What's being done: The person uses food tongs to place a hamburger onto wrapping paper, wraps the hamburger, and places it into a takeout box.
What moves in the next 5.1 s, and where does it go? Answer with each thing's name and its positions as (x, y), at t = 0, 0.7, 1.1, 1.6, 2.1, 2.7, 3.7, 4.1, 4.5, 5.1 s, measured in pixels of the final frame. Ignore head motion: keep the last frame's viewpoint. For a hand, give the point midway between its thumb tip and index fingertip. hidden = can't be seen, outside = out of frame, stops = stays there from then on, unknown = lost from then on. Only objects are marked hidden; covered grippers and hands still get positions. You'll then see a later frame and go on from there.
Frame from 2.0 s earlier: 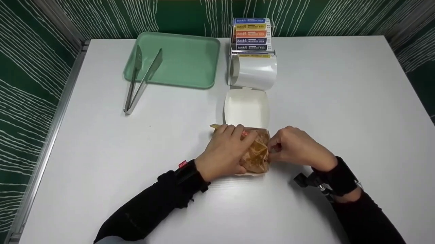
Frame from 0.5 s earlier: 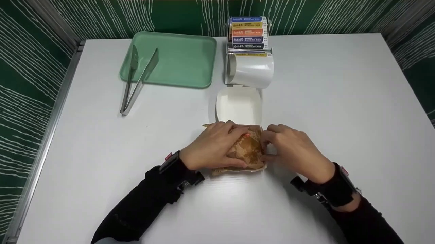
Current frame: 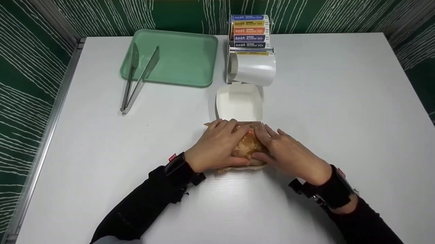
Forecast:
hamburger wrapped in brown paper: (243, 144) (238, 144) (233, 144) (236, 141) (235, 143) (237, 142) (237, 144) (240, 146) stops
red and white clamshell takeout box: (240, 125) (242, 125) (242, 125) (244, 124) (243, 124) (245, 125) (246, 125) (249, 126) (250, 126) (247, 125)
left hand: (259, 145) (253, 142) (222, 163) (230, 154) (231, 158) (234, 155) (227, 128) (232, 131) stops
right hand: (262, 140) (252, 141) (252, 140) (254, 141) (252, 143) (256, 143) (248, 144) stops

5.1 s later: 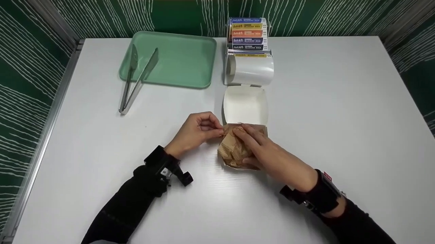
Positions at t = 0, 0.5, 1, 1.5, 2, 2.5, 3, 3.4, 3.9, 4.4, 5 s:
hamburger wrapped in brown paper: (239, 146) (239, 147) (238, 147) (237, 145) (238, 145) (238, 146) (239, 143) (237, 143) (235, 143) (229, 145) (221, 143)
red and white clamshell takeout box: (245, 126) (242, 127) (242, 127) (239, 125) (239, 125) (238, 125) (235, 123) (235, 124) (234, 124) (232, 126) (219, 124)
left hand: (231, 130) (235, 133) (233, 135) (233, 147) (231, 145) (232, 145) (229, 144) (226, 141) (227, 142) (220, 140) (210, 142)
right hand: (247, 145) (246, 148) (245, 149) (244, 144) (244, 145) (244, 145) (262, 136) (267, 143) (264, 146) (257, 151) (250, 144)

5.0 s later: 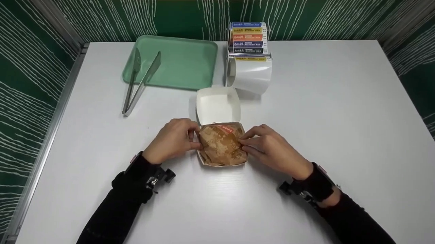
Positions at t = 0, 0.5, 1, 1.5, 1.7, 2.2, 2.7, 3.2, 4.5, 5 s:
red and white clamshell takeout box: (220, 125) (221, 125) (219, 126) (216, 126) (216, 126) (216, 125) (217, 128) (217, 142) (220, 138) (221, 138)
left hand: (210, 143) (200, 110) (207, 99) (209, 98) (207, 95) (204, 87) (214, 99) (219, 152) (225, 144) (225, 144)
right hand: (250, 145) (262, 131) (252, 139) (249, 140) (249, 140) (249, 140) (251, 139) (252, 138) (231, 145) (230, 148)

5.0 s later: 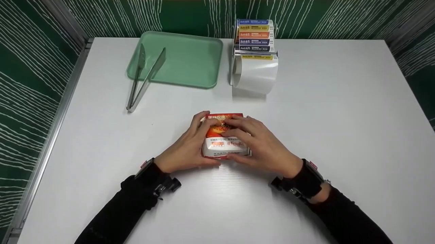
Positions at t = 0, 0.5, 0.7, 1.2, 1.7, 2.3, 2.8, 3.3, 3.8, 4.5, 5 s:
red and white clamshell takeout box: (226, 136) (225, 136) (226, 138) (228, 140) (229, 140) (229, 139) (231, 135) (243, 131) (252, 131) (251, 131) (247, 126)
left hand: (229, 142) (231, 139) (230, 138) (230, 137) (230, 137) (230, 136) (232, 136) (242, 128) (250, 133) (249, 135) (243, 128)
right hand: (235, 146) (237, 146) (237, 149) (236, 154) (242, 147) (239, 151) (245, 146) (256, 143) (263, 143) (260, 141) (272, 129)

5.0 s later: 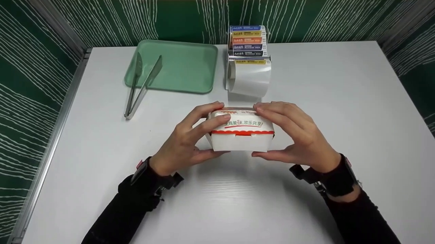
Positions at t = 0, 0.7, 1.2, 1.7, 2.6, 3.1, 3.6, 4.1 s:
red and white clamshell takeout box: (241, 129) (239, 130) (238, 129) (237, 127) (233, 117) (229, 119) (227, 121) (227, 122)
left hand: (237, 132) (235, 130) (234, 130) (234, 130) (223, 117) (226, 120) (225, 126) (225, 127)
right hand: (265, 131) (263, 133) (263, 134) (262, 132) (259, 128) (258, 127) (255, 132) (254, 135)

